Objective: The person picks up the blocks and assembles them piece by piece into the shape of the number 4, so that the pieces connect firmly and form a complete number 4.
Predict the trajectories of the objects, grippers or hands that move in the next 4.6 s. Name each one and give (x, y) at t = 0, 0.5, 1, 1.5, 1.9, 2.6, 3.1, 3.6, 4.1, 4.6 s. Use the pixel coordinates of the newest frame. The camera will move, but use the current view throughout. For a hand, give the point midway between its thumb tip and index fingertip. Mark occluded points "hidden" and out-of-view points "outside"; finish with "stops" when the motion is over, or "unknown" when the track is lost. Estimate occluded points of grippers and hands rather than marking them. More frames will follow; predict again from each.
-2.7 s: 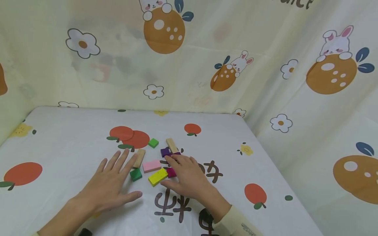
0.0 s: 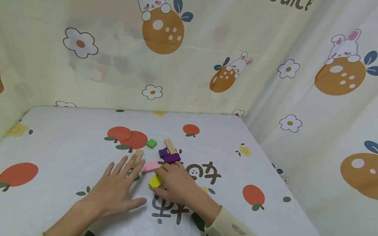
yellow rectangular block: (155, 182) (157, 196) (158, 202) stops
magenta rectangular block: (171, 174) (171, 174) (171, 174) (171, 174) (171, 174) (168, 175) (165, 175) (157, 174) stops
left hand: (154, 177) (154, 179) (154, 180) (158, 189) (167, 207) (168, 215) stops
right hand: (161, 178) (162, 194) (161, 201) (164, 197) (173, 180) (173, 173) (169, 173) (162, 173) stops

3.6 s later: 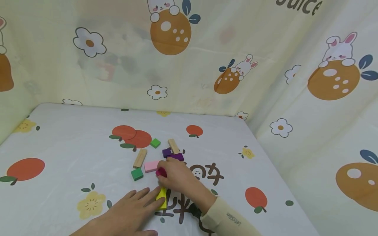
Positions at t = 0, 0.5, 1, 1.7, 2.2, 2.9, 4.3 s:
right hand: (165, 172) (164, 170) (164, 172) (164, 172) (169, 164) (173, 152) (171, 150)

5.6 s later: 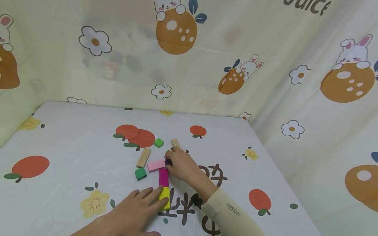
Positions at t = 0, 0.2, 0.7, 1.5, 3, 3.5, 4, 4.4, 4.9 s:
long purple block: (183, 157) (183, 157) (183, 157) (183, 157) (177, 160) (175, 161) (174, 165) stops
left hand: (174, 216) (175, 217) (174, 216) (173, 216) (176, 183) stops
right hand: (172, 161) (170, 161) (167, 162) (167, 163) (183, 160) (182, 160) (180, 163) stops

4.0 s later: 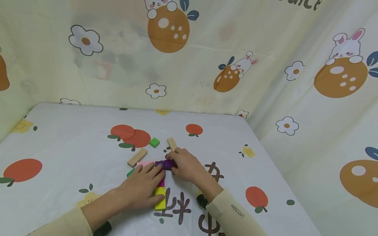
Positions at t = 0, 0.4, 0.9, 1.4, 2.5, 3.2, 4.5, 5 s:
pink rectangular block: (146, 163) (146, 163) (146, 163) hidden (153, 168) (153, 164) (153, 167) hidden
right hand: (176, 162) (176, 163) (175, 163) (174, 169) unknown

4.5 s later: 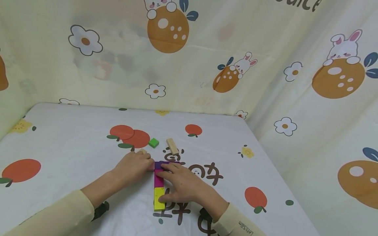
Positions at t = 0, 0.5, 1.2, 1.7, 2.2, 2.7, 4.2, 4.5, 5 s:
pink rectangular block: (152, 167) hidden hidden hidden hidden (141, 162) stops
natural wood block: (172, 146) (172, 146) (172, 146) (172, 146) (172, 146) (171, 145) (160, 152) stops
left hand: (158, 168) (160, 167) (167, 178) stops
right hand: (164, 184) (164, 184) (166, 182) (178, 149) (175, 147) (175, 146) (164, 151) stops

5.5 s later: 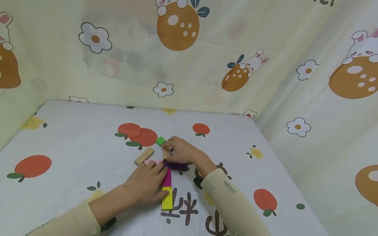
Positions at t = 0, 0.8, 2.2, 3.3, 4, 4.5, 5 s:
dark green square block: hidden hidden (140, 175) (138, 170) (140, 172) (138, 168) (138, 163)
left hand: (174, 180) (175, 179) (149, 175) (146, 171) (148, 174) (147, 168) (146, 164)
right hand: (170, 152) (171, 153) (170, 175) unknown

